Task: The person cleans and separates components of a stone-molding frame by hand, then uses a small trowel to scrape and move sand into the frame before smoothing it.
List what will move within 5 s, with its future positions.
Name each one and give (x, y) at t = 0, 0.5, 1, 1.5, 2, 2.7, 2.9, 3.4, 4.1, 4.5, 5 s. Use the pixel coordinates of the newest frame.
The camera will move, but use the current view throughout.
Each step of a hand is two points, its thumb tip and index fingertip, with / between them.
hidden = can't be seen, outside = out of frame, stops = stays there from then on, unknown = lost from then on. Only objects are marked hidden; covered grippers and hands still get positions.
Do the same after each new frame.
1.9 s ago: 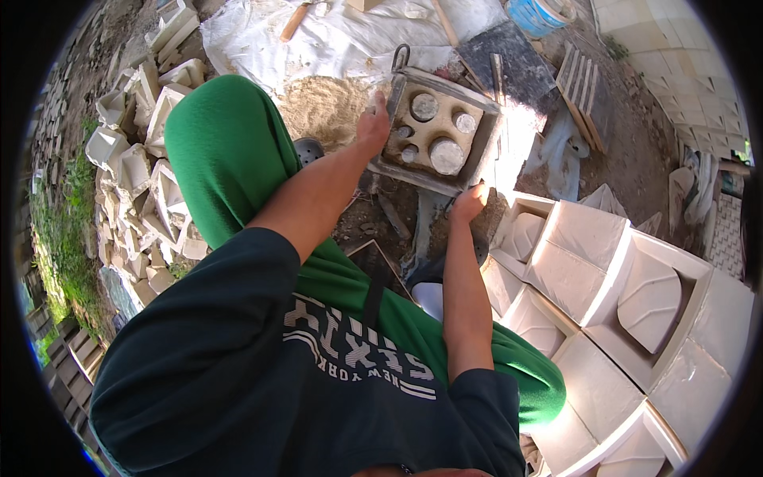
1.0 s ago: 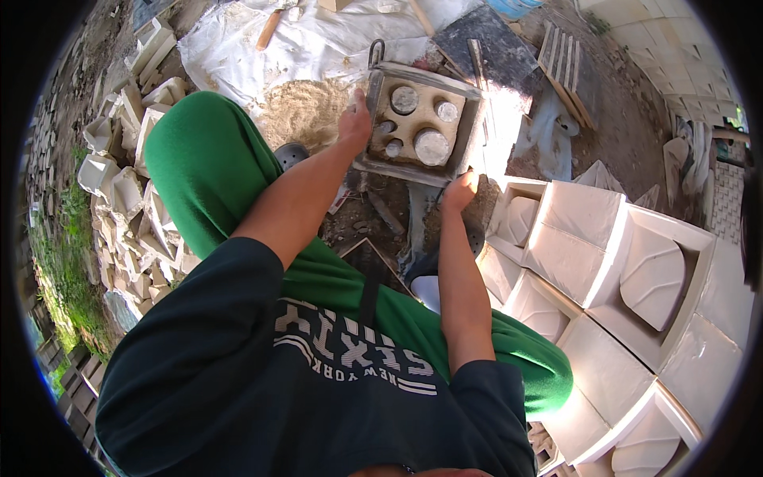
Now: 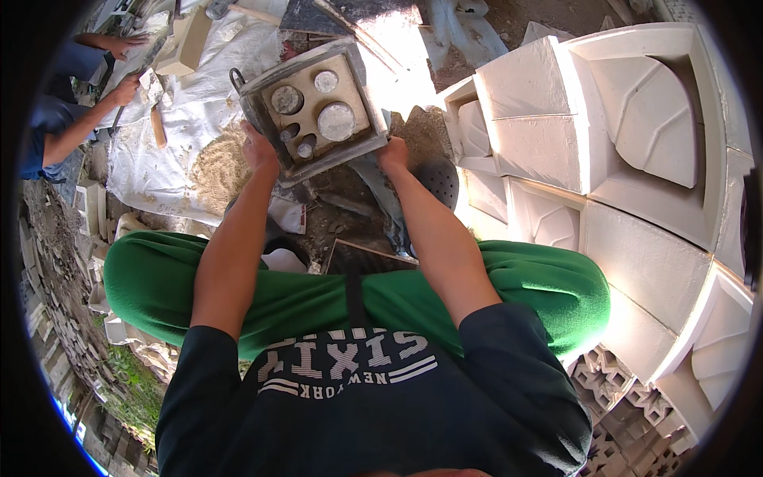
left hand: (242, 121)/(259, 133) (247, 116)/(263, 129) (257, 111)/(258, 122) (259, 102)/(262, 108) (258, 102)/(262, 110) (259, 104)/(264, 117) (260, 104)/(264, 118) (262, 102)/(266, 122) (266, 99)/(267, 125) (274, 94)/(273, 117) (259, 105)/(261, 111)
right hand: (374, 141)/(378, 146) (376, 147)/(382, 151) (370, 145)/(376, 153) (380, 136)/(390, 133) (376, 137)/(384, 134) (336, 58)/(348, 68) (336, 52)/(353, 71) (329, 75)/(347, 98) (322, 82)/(356, 97) (394, 68)/(397, 77) (380, 84)/(385, 99)

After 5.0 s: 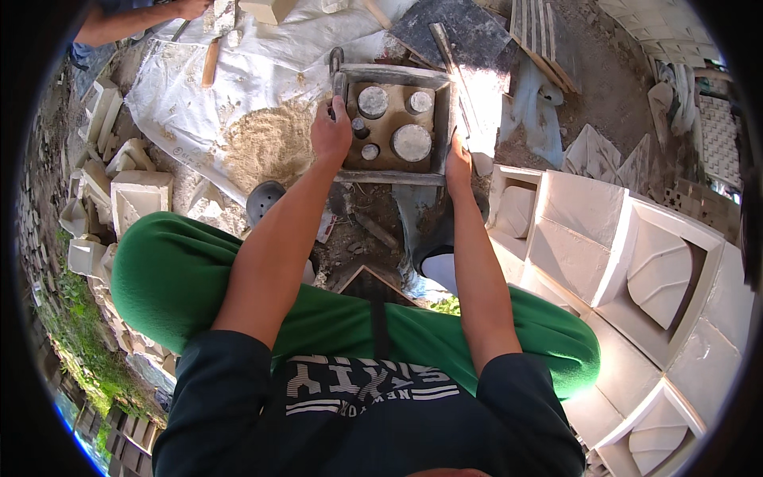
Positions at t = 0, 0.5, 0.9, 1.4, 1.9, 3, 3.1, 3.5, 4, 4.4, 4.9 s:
left hand: (339, 98)/(334, 103) (378, 131)/(366, 96) (364, 127)/(349, 90) (372, 122)/(353, 87) (381, 147)/(366, 111) (385, 149)/(374, 114) (376, 150)/(363, 115) (377, 150)/(365, 115) stops
right hand: (455, 133)/(448, 144) (465, 141)/(461, 145) (440, 187)/(447, 178) (425, 184)/(436, 185) (428, 183)/(439, 181) (428, 184)/(429, 199) (417, 183)/(423, 196) (423, 180)/(427, 188) (428, 180)/(434, 187) (428, 190)/(438, 197) (435, 186)/(437, 196)

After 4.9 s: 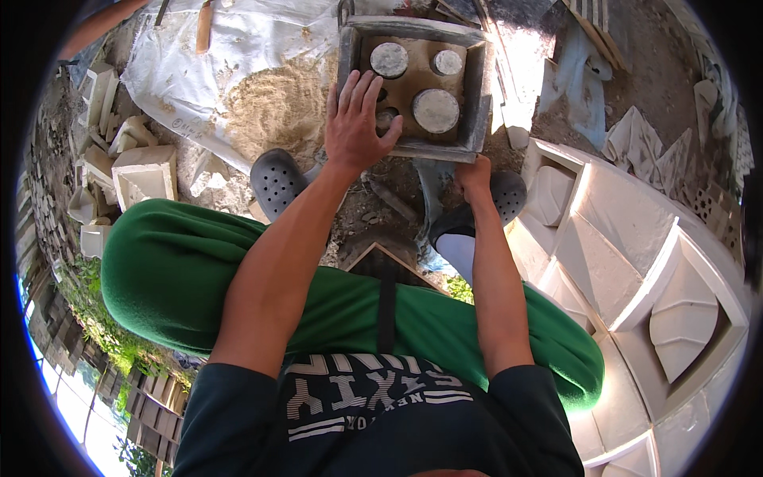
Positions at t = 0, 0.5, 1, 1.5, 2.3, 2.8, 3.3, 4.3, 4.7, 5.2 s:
right hand: (459, 154)/(460, 165) (455, 148)/(468, 158) (446, 154)/(446, 160) (450, 153)/(448, 158) (464, 149)/(470, 149) (468, 147)/(470, 148) (466, 144)/(468, 147) (464, 147)/(467, 143) (488, 154)/(491, 151) (408, 96)/(460, 50)

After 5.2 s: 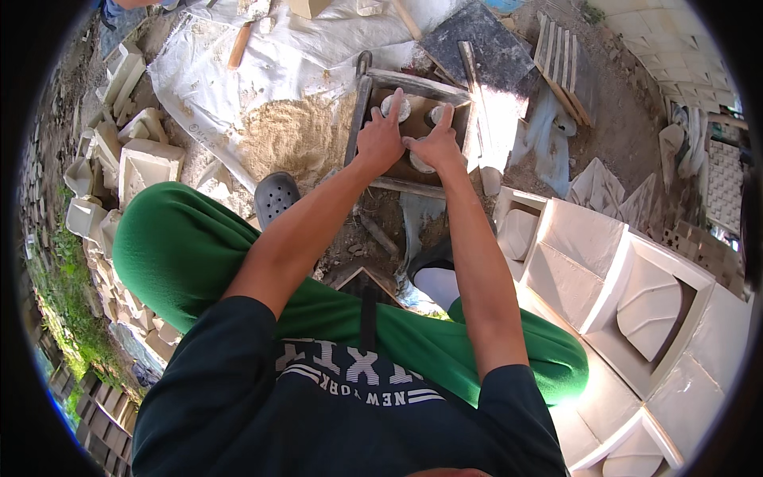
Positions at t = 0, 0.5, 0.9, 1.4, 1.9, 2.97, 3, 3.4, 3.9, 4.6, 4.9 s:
left hand: (405, 141)/(397, 91) (406, 125)/(396, 93) (403, 127)/(395, 93) (400, 131)/(387, 90) (390, 148)/(374, 108) (406, 135)/(392, 99) (404, 137)/(388, 98) (420, 142)/(403, 107) (399, 144)/(382, 100) (366, 129)/(344, 116) (411, 133)/(404, 92)
right hand: (406, 142)/(451, 107) (403, 144)/(451, 104) (416, 122)/(448, 108) (418, 125)/(453, 109) (408, 136)/(463, 119) (452, 129)/(459, 142) (446, 131)/(454, 144) (466, 134)/(461, 143) (457, 145)/(464, 158) (448, 165)/(456, 166) (457, 136)/(475, 143)

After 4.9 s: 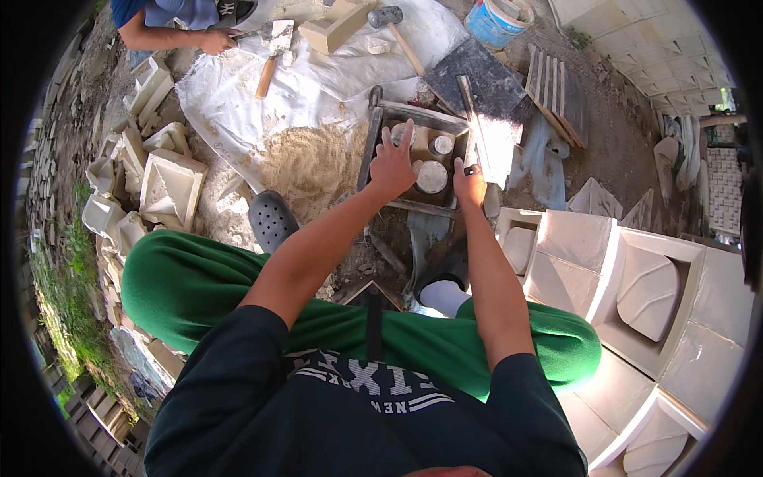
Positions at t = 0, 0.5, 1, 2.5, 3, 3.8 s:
square metal block mold with cylindrical cores: (417, 159) (411, 156) (380, 150) (320, 145) (309, 145) (293, 144)
left hand: (415, 159)/(408, 122) (390, 165)/(394, 126) (360, 153)/(363, 124) (295, 84)/(283, 102) (272, 93)/(266, 106) (241, 103)/(244, 107)
right hand: (457, 162)/(474, 169) (454, 151)/(464, 161) (410, 136)/(425, 144) (363, 126)/(369, 124) (339, 136)/(341, 137) (313, 171)/(318, 160)

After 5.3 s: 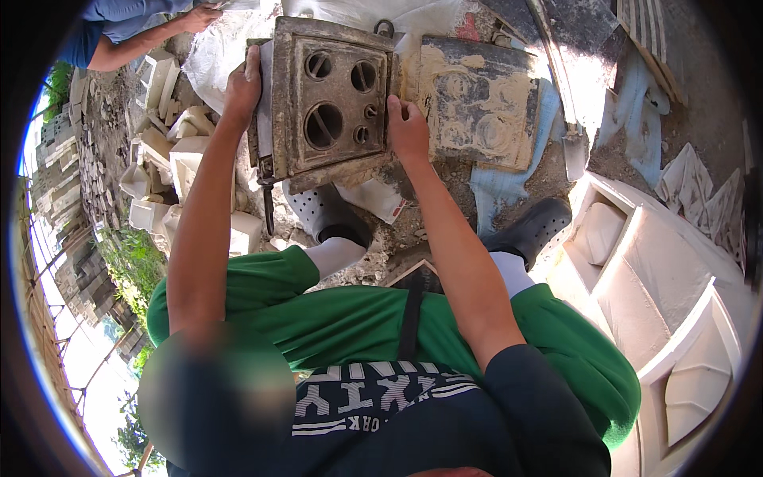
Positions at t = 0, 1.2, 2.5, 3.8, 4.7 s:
square metal block mold with cylindrical cores: (328, 105) (365, 73) (512, 132) (533, 101) (480, 87)
left hand: (255, 47)/(261, 70) (276, 64)/(290, 68) (567, 182)/(552, 138) (479, 103)/(452, 70) (404, 75)/(407, 79)
right hand: (387, 99)/(398, 107) (405, 51)/(424, 51) (542, 109)/(522, 111) (548, 91)/(528, 95) (545, 80)/(553, 106)

